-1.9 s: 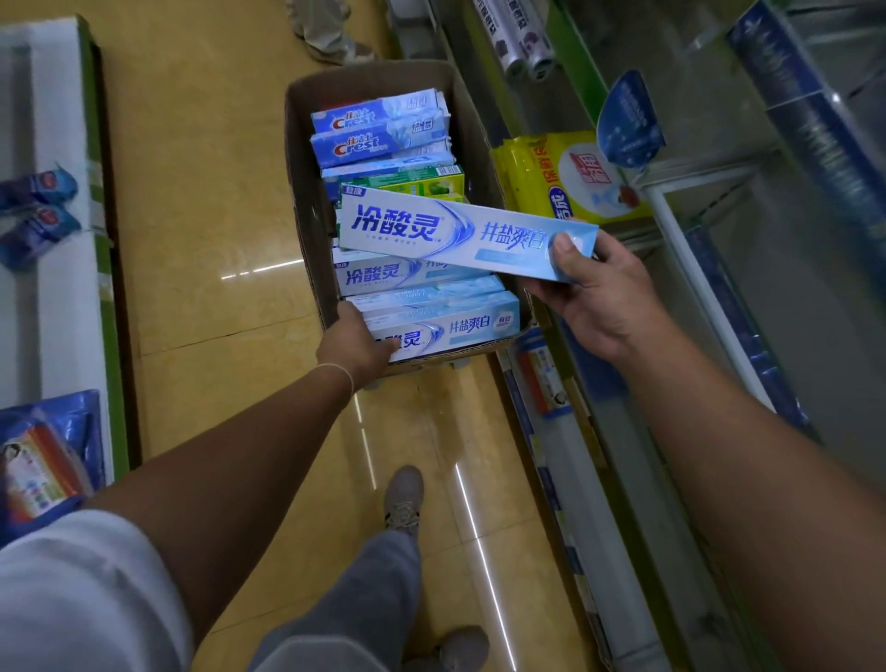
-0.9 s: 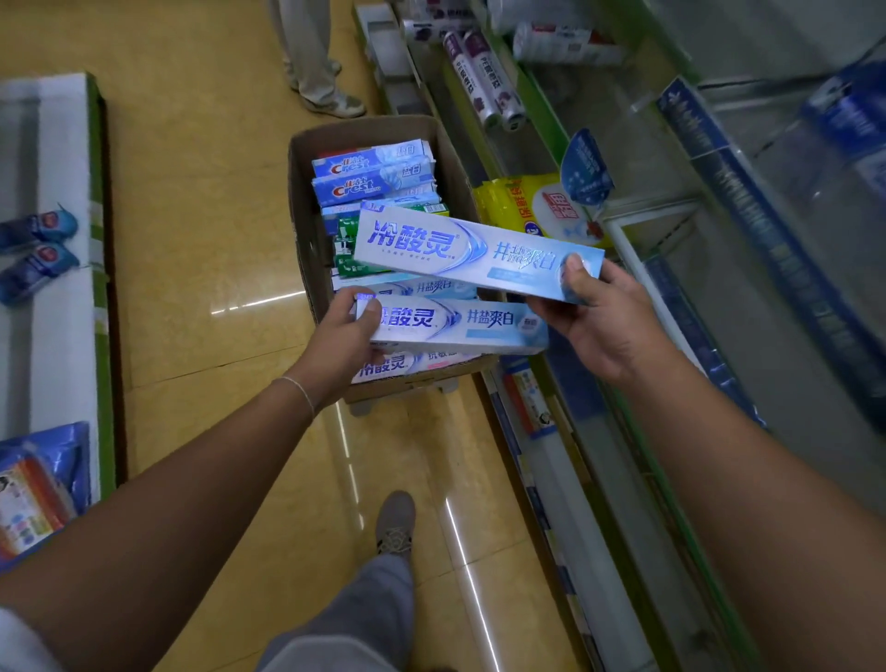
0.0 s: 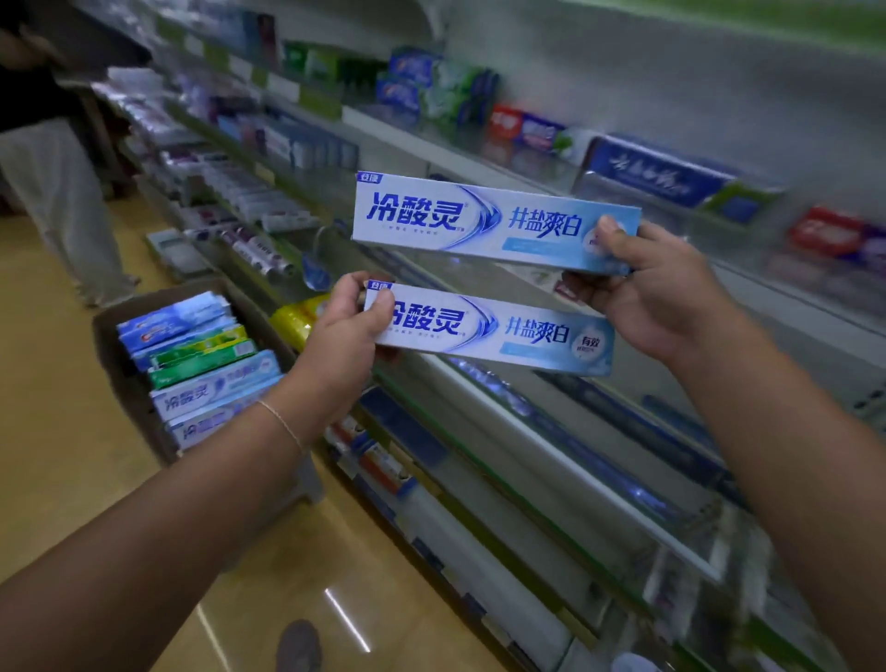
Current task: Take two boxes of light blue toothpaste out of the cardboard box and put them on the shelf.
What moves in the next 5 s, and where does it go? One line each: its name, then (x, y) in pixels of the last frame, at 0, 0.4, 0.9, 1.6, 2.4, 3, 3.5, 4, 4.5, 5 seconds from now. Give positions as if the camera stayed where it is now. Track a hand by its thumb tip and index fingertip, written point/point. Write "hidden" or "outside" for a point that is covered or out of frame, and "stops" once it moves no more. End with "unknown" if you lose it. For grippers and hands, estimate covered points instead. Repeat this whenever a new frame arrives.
light blue toothpaste box: (496, 224) (696, 218) outside outside hidden hidden hidden hidden hidden hidden
light blue toothpaste box: (489, 330) (672, 332) outside outside hidden hidden hidden hidden hidden hidden
left hand: (385, 293)/(392, 288) (549, 265)/(567, 251) (746, 247)/(771, 236) outside outside outside unknown
right hand: (588, 227)/(586, 219) (868, 222)/(837, 213) outside outside unknown

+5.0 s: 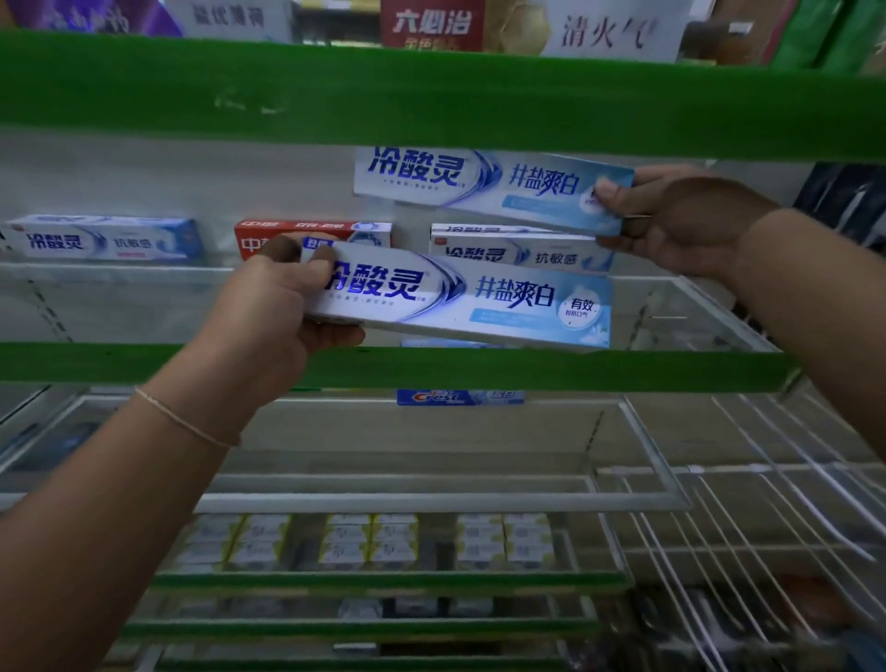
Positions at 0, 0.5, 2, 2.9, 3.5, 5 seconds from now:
light blue toothpaste box: (493, 187) (556, 205) hidden hidden hidden hidden
light blue toothpaste box: (457, 296) (465, 312) (311, 579) (202, 649) (27, 622) (191, 416)
left hand: (334, 252)/(340, 246) (377, 285)/(393, 277) outside unknown
right hand: (590, 189)/(582, 184) (629, 206)/(603, 196) outside/(341, 649) outside outside unknown

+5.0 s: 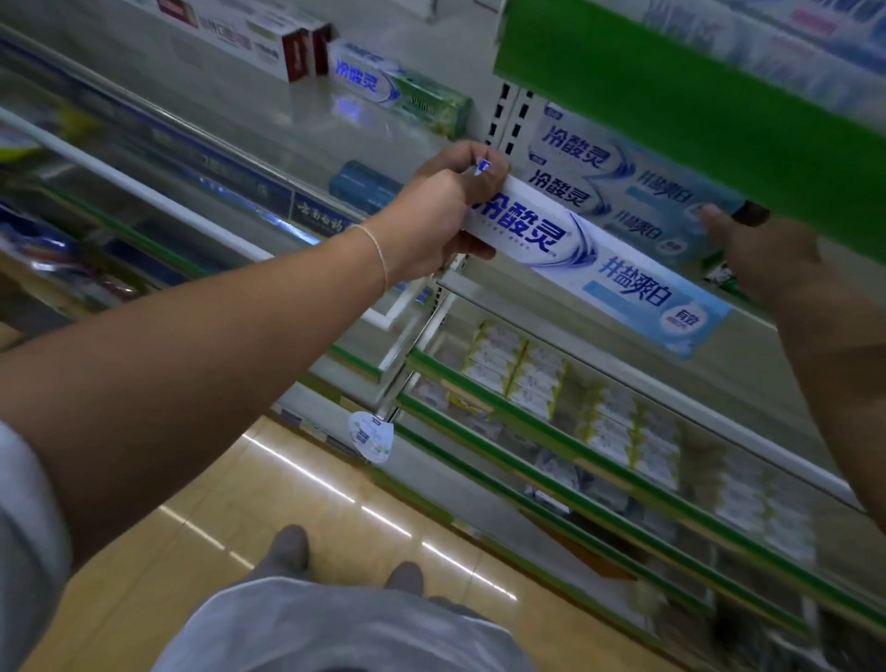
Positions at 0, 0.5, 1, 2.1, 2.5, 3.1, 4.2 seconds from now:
light blue toothpaste box: (595, 263) (593, 264) (592, 238) (587, 229) (571, 208) (571, 208) hidden
left hand: (502, 170)/(503, 178) (518, 173)/(523, 174) (537, 165)/(542, 164) (513, 166)/(501, 153) (426, 130)/(426, 119) outside outside

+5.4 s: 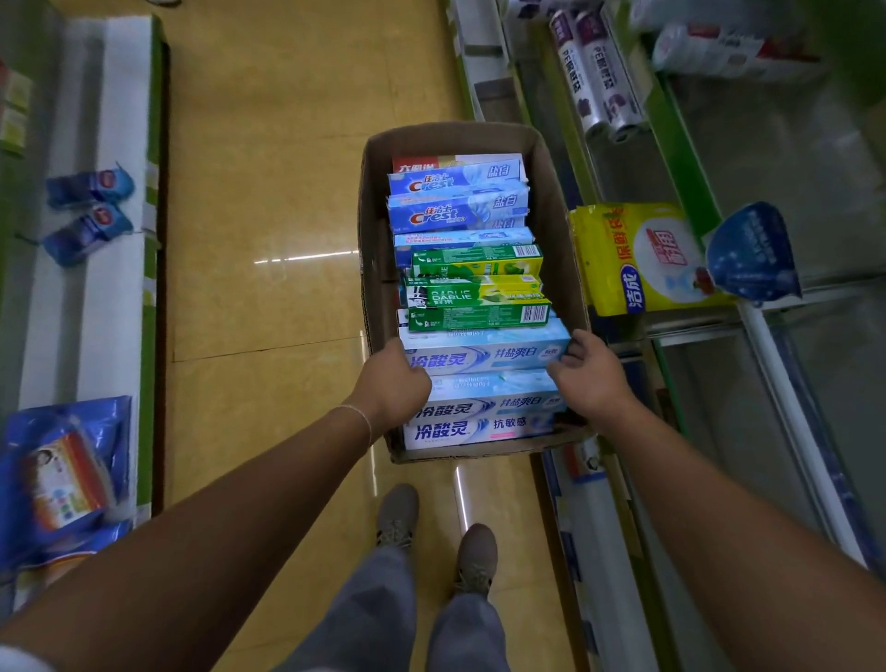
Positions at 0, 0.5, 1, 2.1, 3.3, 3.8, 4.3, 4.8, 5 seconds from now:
light blue toothpaste box: (485, 351) (496, 368) (535, 384) (577, 374) (579, 383) (565, 376) (664, 360) outside outside
light blue toothpaste box: (485, 395) (485, 395) (485, 395) (496, 400) (507, 399) (524, 413) (603, 473) (818, 580) outside
left hand: (416, 365)/(419, 356) (420, 375)/(415, 352) (436, 371)/(438, 350) (441, 391)/(411, 377) (462, 417)/(436, 378) (485, 410)/(460, 383) (518, 427)/(503, 402) (681, 513)/(660, 471) outside/(795, 669)
right hand: (546, 362)/(574, 333) (554, 364)/(579, 348) (601, 361)/(604, 361) (659, 358)/(660, 356) (661, 366)/(662, 362) (656, 358)/(653, 355) (818, 344)/(791, 332) outside unknown

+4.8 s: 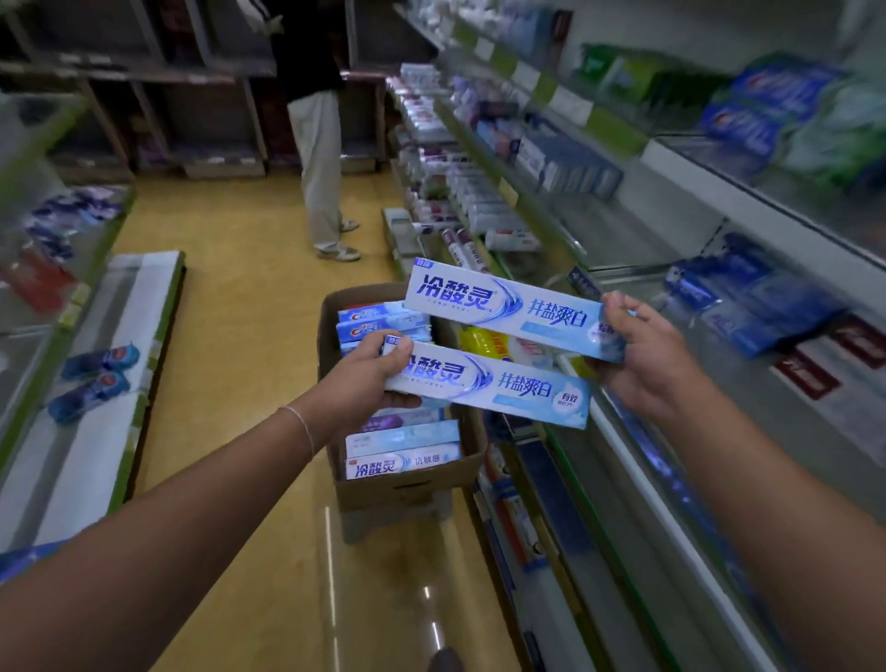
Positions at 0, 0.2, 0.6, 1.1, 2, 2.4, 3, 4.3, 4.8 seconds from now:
light blue toothpaste box: (514, 312) (550, 321) (725, 463) outside hidden hidden hidden hidden hidden
light blue toothpaste box: (485, 381) (508, 414) (642, 591) outside hidden hidden hidden hidden hidden
left hand: (411, 341)/(418, 347) (423, 352)/(432, 360) (527, 445)/(537, 462) outside unknown
right hand: (601, 298)/(602, 305) (664, 316)/(661, 327) outside unknown

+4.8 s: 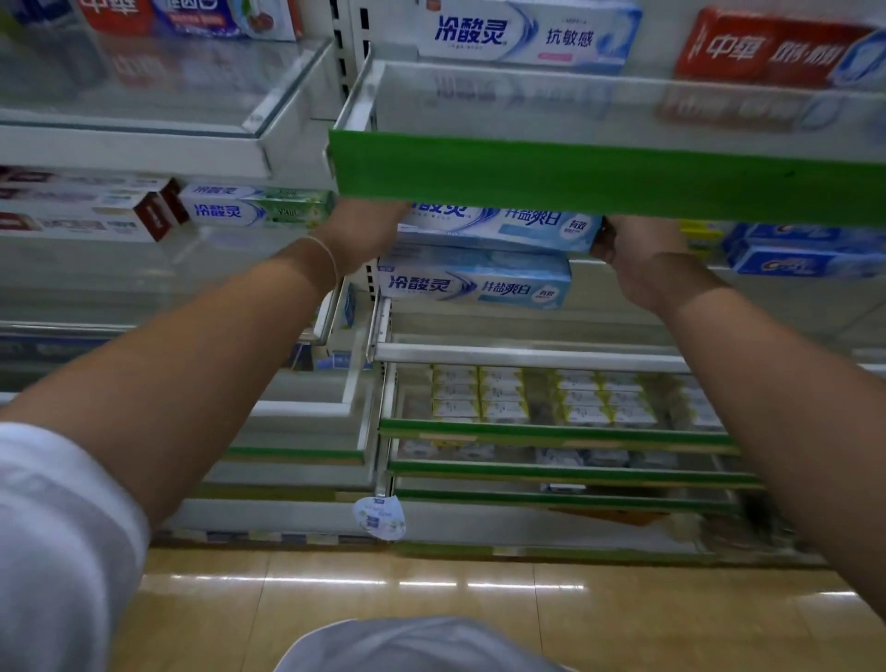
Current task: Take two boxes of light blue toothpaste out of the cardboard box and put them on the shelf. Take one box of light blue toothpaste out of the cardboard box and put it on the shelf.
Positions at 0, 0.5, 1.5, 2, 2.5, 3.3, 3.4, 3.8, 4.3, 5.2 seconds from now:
light blue toothpaste box: (491, 224) (488, 228) (473, 232) hidden hidden hidden hidden hidden hidden hidden
left hand: (374, 206)/(381, 188) (410, 198)/(405, 200) (113, 319)/(135, 335) outside unknown
right hand: (594, 217)/(591, 215) (602, 226)/(590, 233) (327, 281)/(322, 271) outside outside outside outside outside outside outside

